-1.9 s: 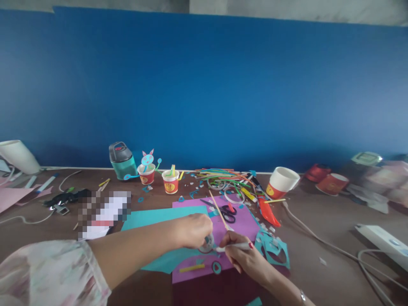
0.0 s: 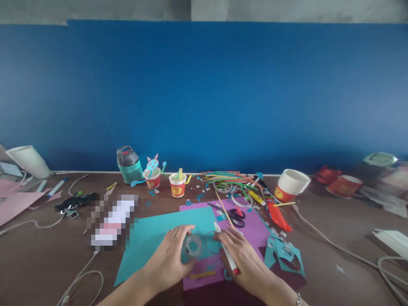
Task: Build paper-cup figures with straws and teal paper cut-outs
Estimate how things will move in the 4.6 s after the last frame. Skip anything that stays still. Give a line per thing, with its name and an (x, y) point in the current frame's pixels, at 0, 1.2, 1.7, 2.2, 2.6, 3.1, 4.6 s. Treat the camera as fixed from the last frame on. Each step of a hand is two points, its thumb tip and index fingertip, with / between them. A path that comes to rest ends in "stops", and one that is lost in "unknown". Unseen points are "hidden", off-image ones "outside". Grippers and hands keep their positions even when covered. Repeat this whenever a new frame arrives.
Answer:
white marker with red end: (227, 249) (234, 241) (217, 251) (211, 260) (207, 271) (196, 246) (197, 246)
left hand: (192, 259)/(196, 230) (198, 262)/(201, 240) (198, 262)/(201, 239) (197, 262)/(201, 241) (194, 263)/(201, 241) (200, 264)/(198, 248) (198, 260)/(198, 246)
right hand: (236, 267)/(214, 244) (223, 242)/(214, 227) (210, 248)/(208, 253) (207, 253)/(203, 259) (204, 260)/(203, 266) (199, 244)/(195, 245) (200, 244)/(197, 244)

